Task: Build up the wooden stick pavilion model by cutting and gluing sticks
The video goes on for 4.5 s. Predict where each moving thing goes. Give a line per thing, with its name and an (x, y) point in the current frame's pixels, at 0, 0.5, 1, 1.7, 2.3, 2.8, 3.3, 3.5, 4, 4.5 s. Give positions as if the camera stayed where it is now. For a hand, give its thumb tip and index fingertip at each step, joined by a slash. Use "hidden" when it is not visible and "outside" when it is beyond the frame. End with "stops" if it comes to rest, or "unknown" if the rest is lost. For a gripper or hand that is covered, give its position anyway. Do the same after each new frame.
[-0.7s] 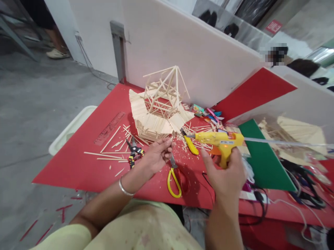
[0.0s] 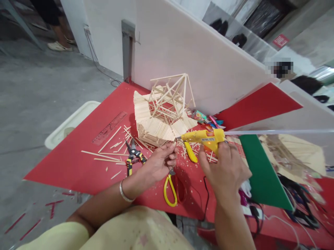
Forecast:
yellow hot glue gun: (207, 138) (206, 137) (206, 137) (220, 147) (193, 173) (199, 180) stops
small wooden stick piece: (175, 141) (176, 140) (175, 141) (175, 141) (179, 150) (177, 148) (178, 145) (176, 140) stops
left hand: (176, 145)/(174, 149) (176, 145)/(173, 147) (175, 146)/(172, 147) (175, 147)/(172, 148) (178, 154)/(175, 154) (178, 151)/(176, 151) (173, 146)/(176, 147) (171, 139)/(171, 142) (173, 137)/(172, 141) (174, 138)/(173, 141)
right hand: (204, 150)/(218, 142) (206, 149)/(217, 141) (205, 148)/(216, 141) (213, 159)/(227, 157) (198, 176)/(195, 170) (180, 158)/(179, 149) (178, 150)/(181, 145) (177, 147)/(179, 143) (176, 145)/(177, 140) (176, 143)/(179, 141)

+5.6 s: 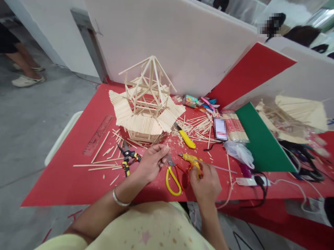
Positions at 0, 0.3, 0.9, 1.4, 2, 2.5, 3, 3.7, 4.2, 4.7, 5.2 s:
yellow hot glue gun: (194, 162) (194, 162) (215, 132) (187, 112) (184, 118) (188, 122) (191, 122) (191, 123) (187, 115) (180, 117) (180, 117)
small wooden stick piece: (169, 147) (167, 145) (164, 140) (162, 139) (159, 139) (163, 143) (163, 143) (163, 142) (162, 138) stops
left hand: (169, 148)/(166, 151) (168, 148)/(165, 150) (164, 144)/(163, 145) (163, 142)/(161, 143) (160, 142)/(161, 145) (163, 147)/(163, 150) (164, 147)/(163, 150) (164, 147)/(163, 150) (163, 142)/(163, 145) (161, 140)/(161, 144) (161, 139)/(161, 143)
right hand: (195, 169)/(198, 163) (197, 171)/(199, 167) (201, 145)/(216, 144) (191, 122)/(198, 110) (190, 125)/(195, 114) (194, 128)/(200, 123) (197, 129)/(203, 124) (197, 129)/(202, 125) (195, 124)/(198, 117) (190, 123)/(191, 117) (189, 123)/(191, 117)

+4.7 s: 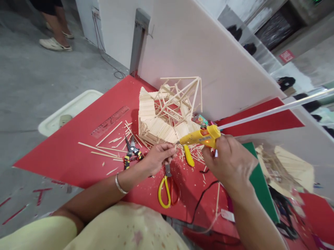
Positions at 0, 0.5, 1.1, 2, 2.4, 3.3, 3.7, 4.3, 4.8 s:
yellow hot glue gun: (204, 137) (204, 136) (207, 136) (205, 137) (204, 137) (192, 179) (194, 187) stops
small wooden stick piece: (175, 147) (175, 146) (177, 146) (177, 146) (178, 146) (180, 154) (178, 155) (177, 152) (177, 142)
left hand: (178, 150)/(173, 153) (177, 149)/(173, 152) (177, 149)/(174, 152) (179, 149)/(175, 152) (179, 149)/(175, 152) (182, 158)/(177, 159) (180, 158)/(176, 158) (172, 156)/(175, 154) (172, 140)/(174, 144)
right hand: (210, 145)/(214, 140) (210, 144)/(214, 140) (211, 144)/(217, 134) (212, 145)/(217, 136) (210, 146)/(217, 135) (199, 187)/(199, 181) (184, 165)/(180, 158) (179, 158)/(180, 155) (179, 148)/(182, 146)

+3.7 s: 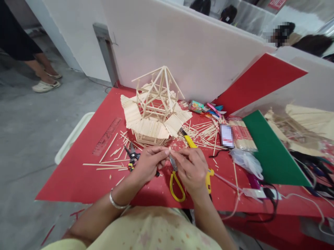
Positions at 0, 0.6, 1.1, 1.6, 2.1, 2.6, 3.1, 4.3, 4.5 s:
small wooden stick piece: (170, 149) (169, 146) (167, 137) (167, 137) (169, 137) (169, 137) (167, 137) stops
left hand: (171, 152)/(170, 153) (165, 152)/(169, 149) (162, 137)/(166, 140) (164, 135)/(166, 140) (165, 136)/(166, 139) (166, 137)/(167, 140) (165, 137)/(166, 140) stops
right hand: (179, 157)/(171, 152) (173, 152)/(171, 148) (171, 142)/(172, 139) (169, 142)/(171, 139) (172, 143)/(173, 139) (172, 141)/(173, 138) (172, 142)/(170, 137) (178, 140)/(170, 136) (177, 141)/(168, 137)

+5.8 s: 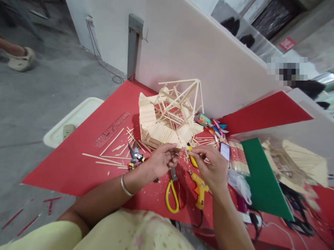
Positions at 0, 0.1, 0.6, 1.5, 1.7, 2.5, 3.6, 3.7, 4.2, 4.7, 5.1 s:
left hand: (176, 147)/(179, 150) (176, 147)/(179, 150) (176, 147)/(179, 149) (179, 147)/(180, 149) (179, 146)/(181, 149) (182, 147)/(183, 150) (180, 147)/(181, 149) (180, 147)/(181, 149) (182, 148)/(183, 150) (181, 148)/(182, 149) (185, 153)/(182, 155)
right hand: (191, 153)/(192, 154) (191, 154)/(195, 158) (184, 167)/(184, 169) (182, 164)/(181, 162) (184, 164)/(184, 164) (192, 165)/(188, 169) (189, 163)/(185, 159) (188, 164)/(185, 159) (188, 168)/(184, 172) (183, 169)/(182, 166) (182, 173)/(178, 172)

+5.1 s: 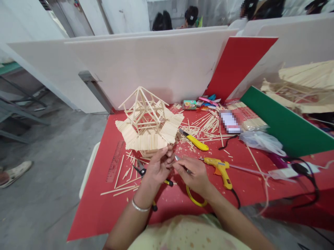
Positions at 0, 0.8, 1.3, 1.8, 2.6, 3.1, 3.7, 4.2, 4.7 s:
yellow hot glue gun: (220, 167) (221, 169) (212, 153) (208, 164) (214, 163) stops
small wooden stick piece: (170, 146) (171, 153) (177, 152) (177, 167) (172, 170) (153, 168) (145, 166) (144, 166) hidden
left hand: (169, 149)/(170, 152) (173, 157)/(170, 156) (179, 156)/(177, 155) (181, 167)/(181, 172) (173, 172)/(169, 183) (153, 167)/(154, 178) (146, 167)/(147, 175) (145, 166)/(146, 166) (165, 169)/(167, 169)
right hand: (177, 167)/(174, 168) (224, 180)/(226, 177) (210, 165)/(211, 163) (210, 180)/(212, 175) (217, 173)/(223, 168) (193, 177)/(192, 169) (177, 185)/(174, 180) (176, 189)/(174, 186) (189, 181)/(188, 179)

